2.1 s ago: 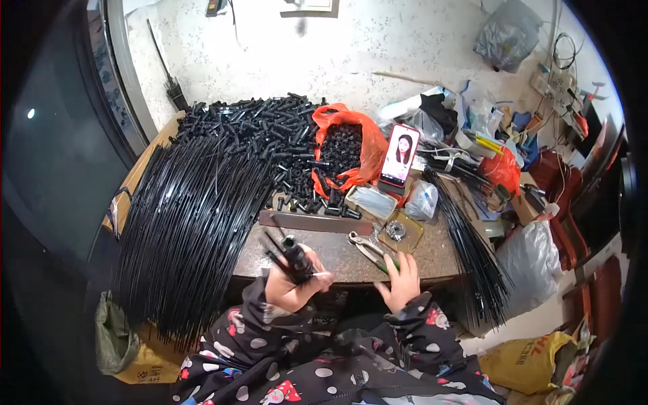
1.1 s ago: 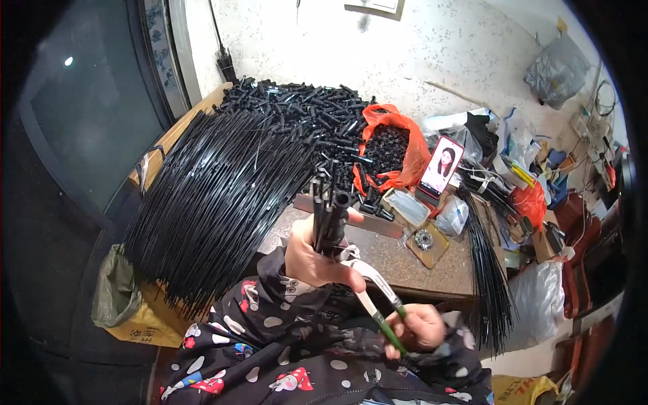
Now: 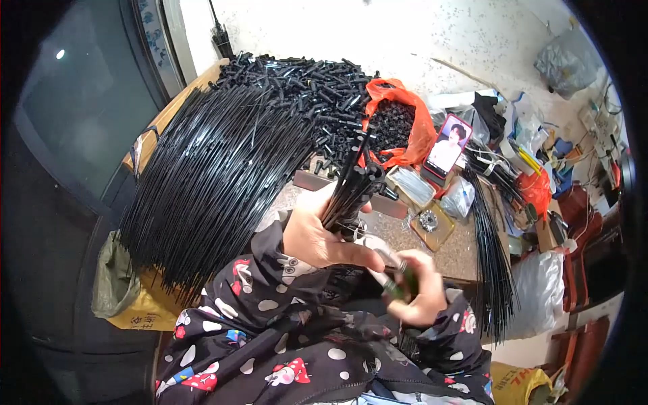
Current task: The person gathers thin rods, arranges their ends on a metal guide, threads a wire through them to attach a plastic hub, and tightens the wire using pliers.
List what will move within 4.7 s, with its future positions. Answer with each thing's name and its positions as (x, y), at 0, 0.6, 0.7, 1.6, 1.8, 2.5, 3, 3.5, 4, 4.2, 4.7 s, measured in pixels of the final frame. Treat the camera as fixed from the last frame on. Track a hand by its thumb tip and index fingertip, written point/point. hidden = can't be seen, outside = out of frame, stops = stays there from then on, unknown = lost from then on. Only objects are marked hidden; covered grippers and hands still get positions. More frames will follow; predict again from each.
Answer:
green-handled pliers: (386, 267) (371, 283) (377, 275) (401, 241) (403, 202) (423, 208) (419, 248) (385, 283) (372, 279) (395, 257) (395, 258)
black rod bundle with tubular hub: (351, 195) (357, 193) (345, 188) (317, 200) (348, 212) (314, 208) (328, 190) (353, 190) (348, 191) (337, 192) (341, 197)
left hand: (376, 273)/(362, 208) (383, 244)/(369, 217) (385, 240)/(370, 215) (349, 235)/(338, 224) (372, 250)/(368, 233) (355, 240)/(343, 227) (353, 226)/(346, 216) (370, 227)/(368, 215) (379, 220)/(366, 215) (376, 261)/(359, 207) (378, 255)/(360, 210)
right hand: (395, 293)/(402, 262) (366, 317)/(357, 304) (367, 304)/(364, 293) (394, 283)/(395, 274) (382, 262)/(389, 253) (402, 256)/(417, 248) (440, 273)/(441, 263) (403, 312)/(386, 304) (378, 322)/(368, 305) (400, 293)/(404, 262) (400, 284)/(408, 255)

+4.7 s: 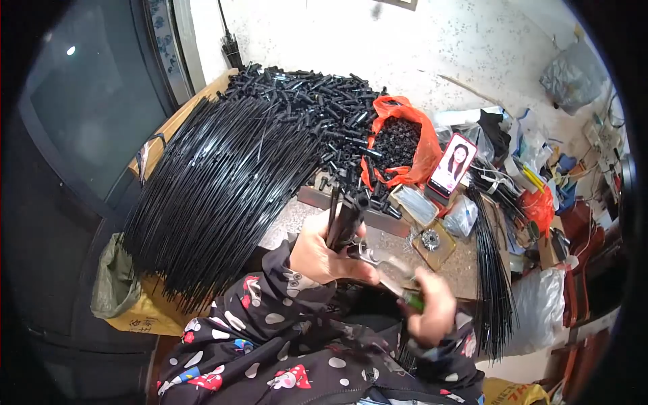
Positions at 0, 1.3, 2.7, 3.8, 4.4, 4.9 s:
green-handled pliers: (395, 279) (420, 222) (455, 227) (400, 298) (389, 293) (399, 258)
black rod bundle with tubular hub: (344, 221) (369, 229) (371, 256) (354, 238) (341, 225) (315, 232)
left hand: (378, 278)/(362, 234) (405, 263)/(395, 228) (393, 287)/(397, 239) (382, 264)/(368, 245) (387, 255)/(369, 243) (350, 253)/(335, 241)
right hand: (399, 305)/(407, 277) (436, 245)/(436, 233) (406, 278)/(413, 258) (405, 324)/(397, 311) (384, 315)/(383, 282) (402, 275)/(418, 270)

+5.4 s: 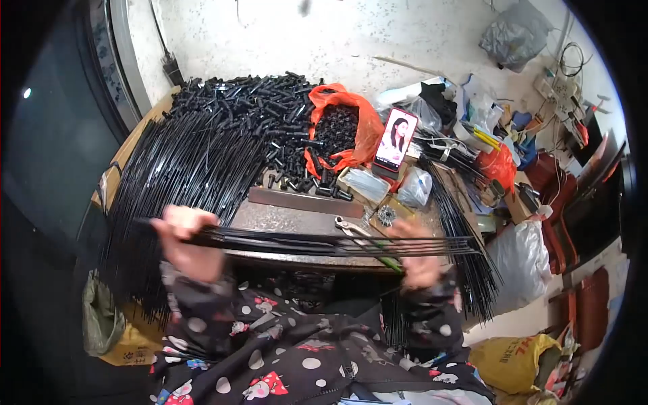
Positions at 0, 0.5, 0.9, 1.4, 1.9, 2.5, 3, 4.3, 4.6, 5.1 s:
black rod bundle with tubular hub: (309, 243) (347, 275) (339, 234) (364, 216) (372, 219) (317, 260) (320, 253) (345, 251) (342, 261) (331, 249)
short black plastic hub: hidden hidden hidden hidden hidden (326, 227) (334, 230) (348, 236) (343, 253) (331, 239)
left hand: (159, 225)/(179, 231) (316, 288)/(305, 299) (341, 242)/(337, 232) (333, 162)/(336, 156) (327, 146)/(325, 141) (314, 226)/(320, 218) (321, 229)/(332, 224) (358, 250)/(345, 221) (325, 249)/(360, 253) (327, 240)/(336, 238)
right hand: (418, 250)/(415, 216) (401, 255)/(394, 247) (351, 237)/(353, 228) (385, 196)/(383, 194) (393, 199)/(389, 195) (336, 243)/(338, 234) (344, 239)/(343, 227) (354, 244)/(355, 234) (341, 265)/(349, 211) (347, 265)/(355, 249)

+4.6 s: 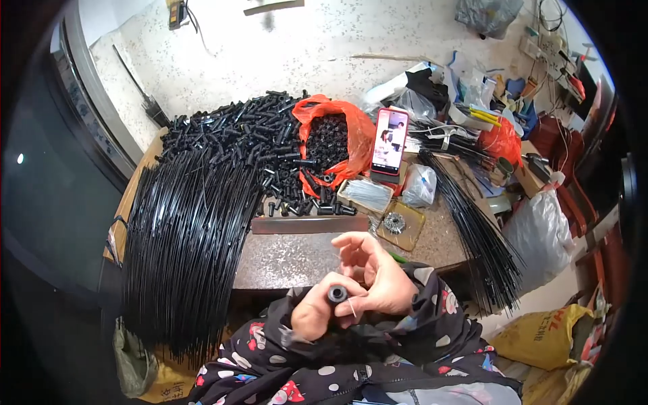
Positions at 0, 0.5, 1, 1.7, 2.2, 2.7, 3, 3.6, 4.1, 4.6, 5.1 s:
green-handled pliers: (396, 256) (396, 256) (362, 265) (332, 308) (333, 311) (341, 311) (345, 293) (344, 304) (376, 207) (409, 198) (398, 229)
black rod bundle with tubular hub: (337, 302) (323, 292) (305, 280) (278, 284) (275, 273) (287, 280) (278, 277) (303, 274) (312, 262) (317, 272) (332, 292)
short black plastic hub: (337, 294) (322, 282) (305, 273) (276, 277) (273, 268) (286, 270) (276, 269) (301, 269) (312, 257) (316, 267) (329, 285)
left hand: (316, 296)/(357, 288) (314, 289)/(330, 276) (289, 271)/(330, 254) (259, 258)/(295, 247) (289, 260)/(296, 238) (327, 306)/(302, 244) (321, 302)/(303, 247) (332, 267)/(325, 253) (347, 259)/(331, 233) (351, 271)/(344, 249) (368, 296)/(350, 256)
right hand: (338, 305)/(340, 246) (345, 302)/(349, 288) (378, 293)/(375, 281) (374, 319)/(361, 332) (353, 347)/(343, 341) (357, 349)/(344, 341) (362, 312)/(353, 290) (346, 331)/(346, 327) (397, 226)/(398, 215) (396, 219)/(403, 212) (346, 284)/(356, 265)

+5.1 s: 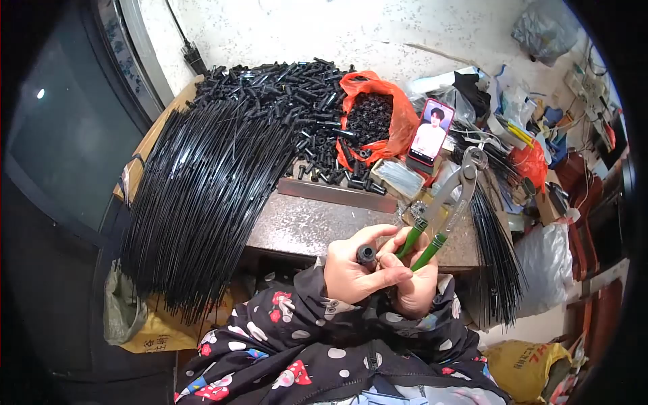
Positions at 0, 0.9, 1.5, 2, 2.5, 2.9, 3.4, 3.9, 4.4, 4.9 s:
green-handled pliers: (444, 211) (371, 272) (380, 281) (365, 277) (361, 277) (379, 231) (384, 232) stops
black rod bundle with tubular hub: (369, 261) (287, 224) (321, 248) (306, 241) (308, 246) (304, 256) (339, 240) hidden hidden hidden
short black plastic hub: (367, 254) (286, 213) (320, 241) (304, 234) (306, 240) (305, 253) hidden hidden hidden hidden
left hand: (405, 272)/(393, 228) (338, 250)/(328, 194) (353, 250)/(340, 240) (350, 250)/(337, 230) (343, 240)/(333, 221) (322, 260)/(339, 235) (205, 173)/(273, 114) (238, 202)/(232, 200) (204, 197)/(200, 192) (205, 198)/(201, 195)
right hand: (385, 255)/(397, 239) (384, 299)/(377, 288) (391, 307)/(379, 289) (374, 309)/(362, 275) (367, 306)/(356, 272) (385, 251)/(401, 240) (414, 276)/(417, 243) (512, 241)/(518, 234) (498, 243)/(504, 230) (377, 256)/(377, 243)

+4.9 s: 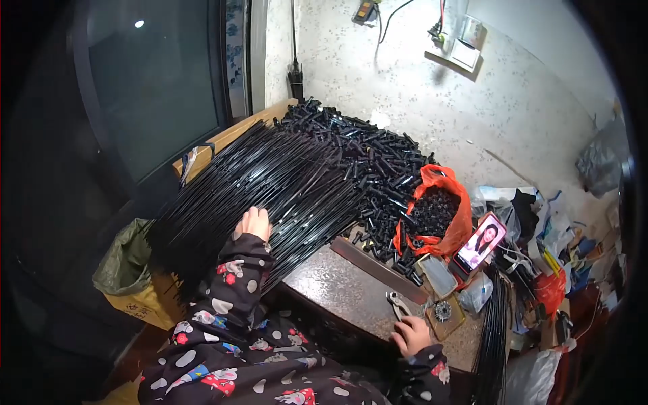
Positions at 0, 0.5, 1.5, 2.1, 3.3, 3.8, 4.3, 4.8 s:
bunch of loose black rods: hidden hidden (417, 138) (416, 238) (439, 254) (418, 255) (410, 287) (400, 296)
left hand: (264, 222)/(262, 217) (258, 216)/(254, 217) (416, 186)/(412, 189) (414, 270)/(417, 276) (330, 166)/(334, 169) (436, 267)/(440, 265) (416, 308)/(429, 295) (405, 319)/(416, 316)
right hand: (394, 337)/(399, 326) (400, 330)/(404, 324) (416, 338)/(412, 326) (395, 323)/(394, 312) (423, 313)/(417, 306) (378, 337)/(383, 320) (414, 306)/(394, 289) (424, 299)/(389, 294)

